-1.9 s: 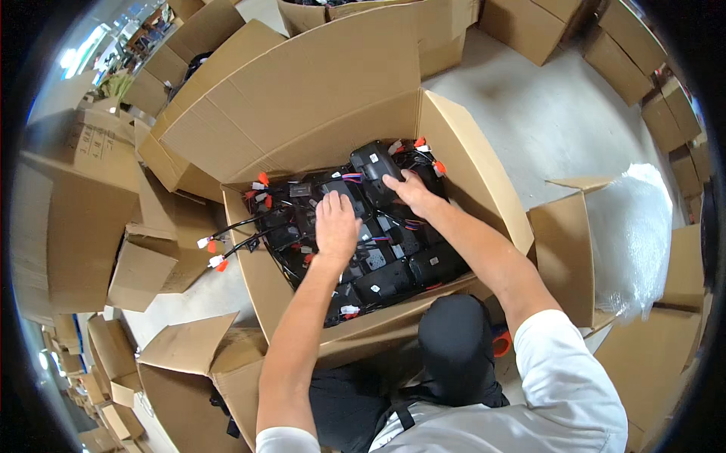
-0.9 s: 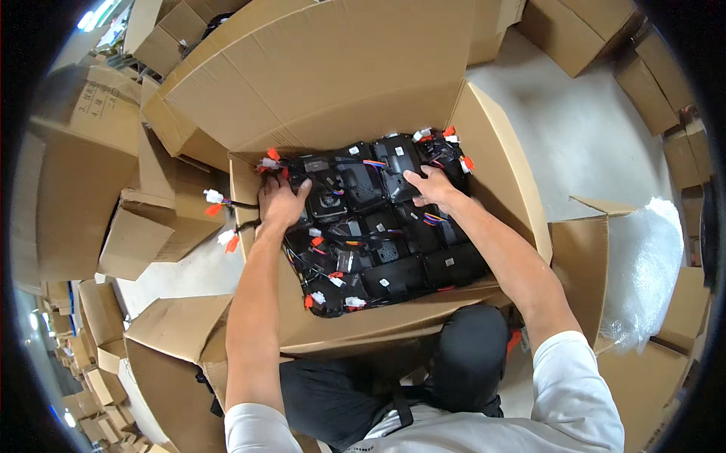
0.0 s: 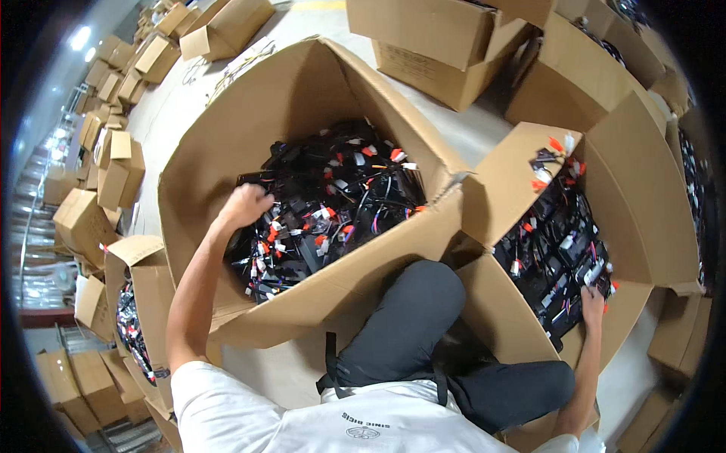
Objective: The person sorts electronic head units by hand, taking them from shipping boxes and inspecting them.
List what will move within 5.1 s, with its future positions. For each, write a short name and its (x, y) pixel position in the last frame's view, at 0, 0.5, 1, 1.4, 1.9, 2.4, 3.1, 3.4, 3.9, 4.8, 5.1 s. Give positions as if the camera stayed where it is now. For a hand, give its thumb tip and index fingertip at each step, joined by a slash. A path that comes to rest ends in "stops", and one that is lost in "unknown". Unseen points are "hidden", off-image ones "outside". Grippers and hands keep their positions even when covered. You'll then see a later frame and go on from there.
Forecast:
black head unit with wires: hidden (239, 234) (230, 216) (339, 158) (635, 314) (573, 344) (584, 310) (594, 287) (586, 299) hidden (658, 324)
black head unit with wires: hidden hidden hidden hidden hidden (365, 133) (412, 190) (544, 334) (554, 324) (675, 378) (647, 338)
left hand: (271, 199)/(259, 203) (246, 216)/(234, 219) (216, 222)/(215, 218) (336, 198)/(344, 164) (418, 198)/(420, 193) (354, 140)/(353, 127) (365, 159)/(353, 79) (550, 333)/(565, 277) (555, 323)/(557, 244) (674, 344)/(673, 269) (539, 330)/(538, 320)
right hand: (584, 287)/(587, 286) (564, 340)/(567, 339) (574, 324)/(573, 321) (411, 129)/(394, 128) (640, 346)/(639, 324) (597, 364)/(604, 338) (620, 289)/(618, 262) (588, 296)/(585, 264) (594, 332)/(595, 301) unknown

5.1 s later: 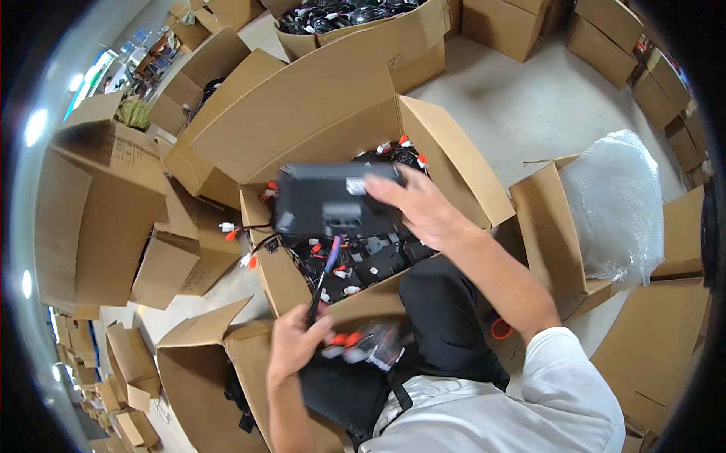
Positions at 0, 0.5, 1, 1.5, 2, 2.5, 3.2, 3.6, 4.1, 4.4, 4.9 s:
black head unit with wires: (338, 169) (393, 142) (399, 156) hidden hidden hidden hidden hidden hidden hidden hidden
black head unit with wires: (338, 200) (399, 148) (398, 158) stops
black head unit with wires: hidden hidden hidden hidden (260, 344) (256, 347) (205, 405) (222, 386) (238, 365) (241, 365) (232, 376)
black head unit with wires: hidden hidden hidden hidden hidden (237, 342) (171, 375) (239, 296) (253, 312) (253, 320) (248, 362)
left hand: (329, 319)/(327, 314) (301, 230)/(295, 208) (207, 395)/(199, 387) (256, 407)/(256, 407) (250, 328)/(250, 343) (238, 342)/(238, 345) (165, 406)/(166, 393) (182, 391)/(185, 376) (252, 396)/(226, 364) (259, 396)/(240, 364) (256, 393)/(237, 371)
right hand: (373, 180)/(360, 180) (402, 151)/(406, 155) (402, 183)/(401, 164) (428, 163)/(436, 168) (433, 209)/(439, 211) (437, 208)/(442, 208) (221, 406)/(208, 374) (245, 286)/(238, 292) (255, 291)/(236, 296) (264, 308)/(256, 298) (290, 340)/(291, 322)

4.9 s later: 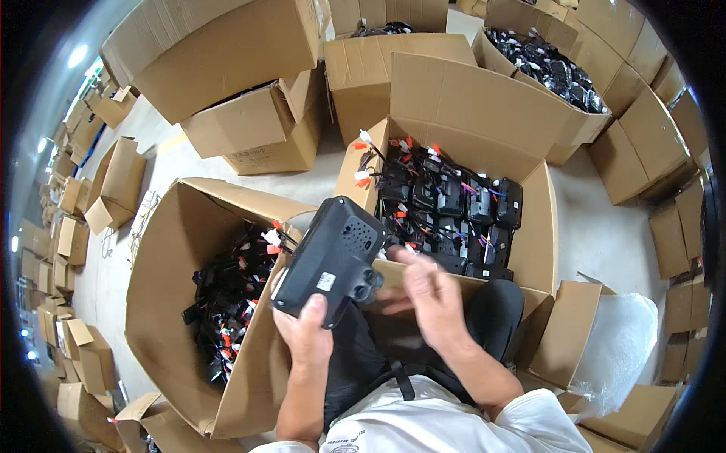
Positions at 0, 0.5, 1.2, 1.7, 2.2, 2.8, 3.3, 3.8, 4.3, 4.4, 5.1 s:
black head unit with wires: (297, 263) (383, 250) hidden hidden hidden hidden hidden hidden (367, 261) (407, 253) (289, 78)
black head unit with wires: (331, 260) (385, 277) (387, 277) (387, 277) (387, 277) (387, 278) (387, 278) (387, 279) (385, 294) (391, 295) (309, 118)
left hand: (321, 297)/(298, 262) (345, 274)/(349, 266) (348, 271)/(354, 263) (349, 269)/(353, 263) (349, 269)/(353, 262) (348, 269)/(353, 262) (348, 270)/(354, 264) (347, 270)/(352, 263) (354, 333)/(342, 285) (368, 334)/(355, 280) (285, 138)/(294, 120)
right hand: (406, 267)/(395, 254) (431, 263)/(432, 239) (431, 265)/(432, 242) (431, 265)/(431, 244) (431, 266)/(431, 245) (429, 269)/(432, 245) (428, 271)/(432, 245) (426, 273)/(433, 246) (412, 297)/(420, 237) (414, 297)/(414, 225) (468, 274)/(448, 254)

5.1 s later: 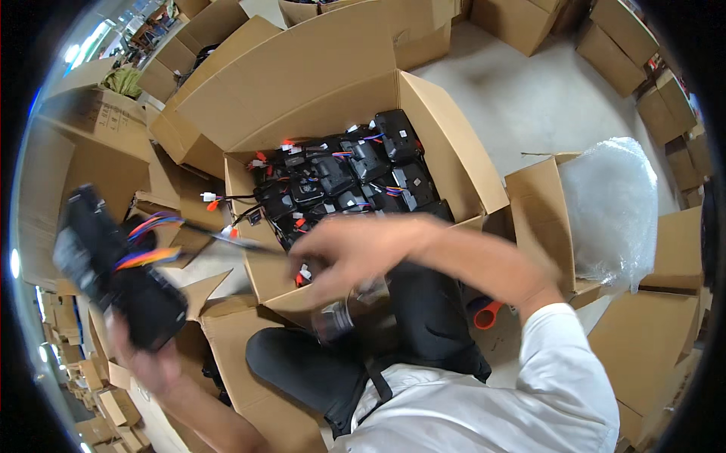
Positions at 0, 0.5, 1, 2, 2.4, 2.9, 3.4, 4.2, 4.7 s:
black head unit with wires: (100, 266) (402, 179) (418, 184) hidden hidden hidden hidden hidden hidden
black head unit with wires: (130, 272) (411, 172) (428, 176) hidden hidden hidden hidden hidden hidden
black head unit with wires: hidden hidden hidden hidden (274, 311) (177, 351) (206, 126) (255, 378) (274, 296)
black head unit with wires: hidden hidden hidden hidden hidden hidden hidden (180, 368) (249, 253)
left hand: (123, 308)/(129, 276) (416, 193)/(410, 191) (430, 188)/(422, 200) (249, 325)/(251, 328) (277, 307)/(269, 307) (175, 363)/(169, 356) (249, 318)/(251, 319) (165, 362)/(173, 354) (181, 316)/(212, 269)
right hand: (322, 297)/(308, 277) (404, 104)/(390, 91) (432, 132)/(432, 122) (494, 162)/(490, 149) (494, 189)/(491, 175) (233, 301)/(221, 262) (229, 158)/(228, 131) (270, 377)/(245, 340) (316, 270)/(315, 231)

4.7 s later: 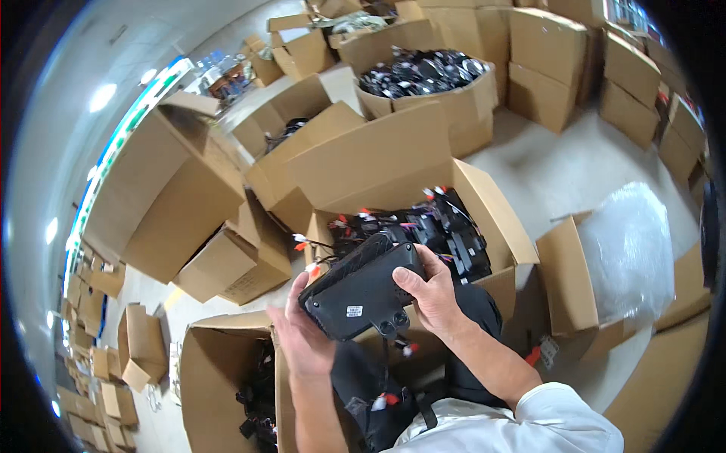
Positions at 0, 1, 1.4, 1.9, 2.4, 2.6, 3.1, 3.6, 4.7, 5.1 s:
black head unit with wires: (361, 292) (334, 308) (380, 258) (431, 269) (437, 270) (440, 263) hidden hidden hidden hidden
black head unit with wires: (349, 258) (301, 315) (379, 254) (427, 263) (431, 266) (431, 262) hidden hidden hidden hidden
black head unit with wires: hidden hidden hidden hidden hidden hidden hidden (318, 371) (258, 348) (295, 315)
left hand: (278, 296)/(311, 271) (301, 344)/(300, 318) (387, 265)/(388, 263) (435, 268)/(436, 268) (436, 266)/(420, 269) (439, 263)/(425, 268) (221, 340)/(229, 345) (311, 361)/(311, 365) (244, 353)/(249, 348) (269, 367)/(287, 361)
right hand: (397, 270)/(395, 252) (376, 355)/(361, 320) (446, 190)/(443, 187) (473, 215)/(473, 203) (477, 212)/(477, 205) (479, 210)/(475, 201) (485, 214)/(479, 191) (504, 226)/(503, 201) (272, 338)/(277, 319) (300, 330)/(298, 313)

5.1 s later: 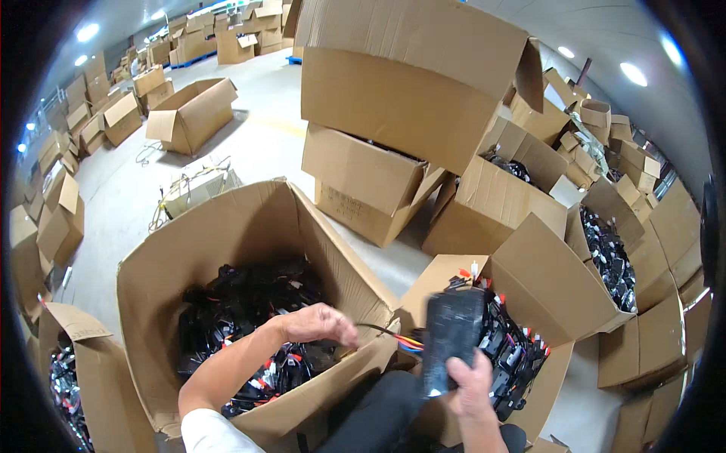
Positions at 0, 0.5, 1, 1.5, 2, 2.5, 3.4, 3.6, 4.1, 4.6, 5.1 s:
black head unit with wires: (451, 342) (499, 391) (492, 400) (505, 338) (477, 406) (442, 433) (533, 375) (552, 314) (472, 360) (473, 361) hidden
black head unit with wires: (341, 338) (341, 338) (331, 345) outside hidden hidden (564, 376) (574, 271) (544, 378) (539, 363) hidden
left hand: (340, 329)/(356, 339) (318, 358)/(317, 347) (319, 352)/(316, 342) (335, 334)/(327, 303) (439, 451)/(455, 389) outside/(450, 414) (521, 439)/(516, 363) (564, 326)/(550, 288) (472, 364)/(467, 362) (461, 363)/(455, 365) (512, 380)/(508, 374)
right hand: (448, 362)/(448, 339) (495, 407)/(499, 388) (489, 417)/(493, 398) (496, 376)/(514, 339) outside/(511, 417) (466, 411)/(454, 407) (568, 421)/(582, 369) outside/(469, 420) (535, 361)/(535, 361) (465, 389)/(480, 365) (475, 394)/(482, 369)

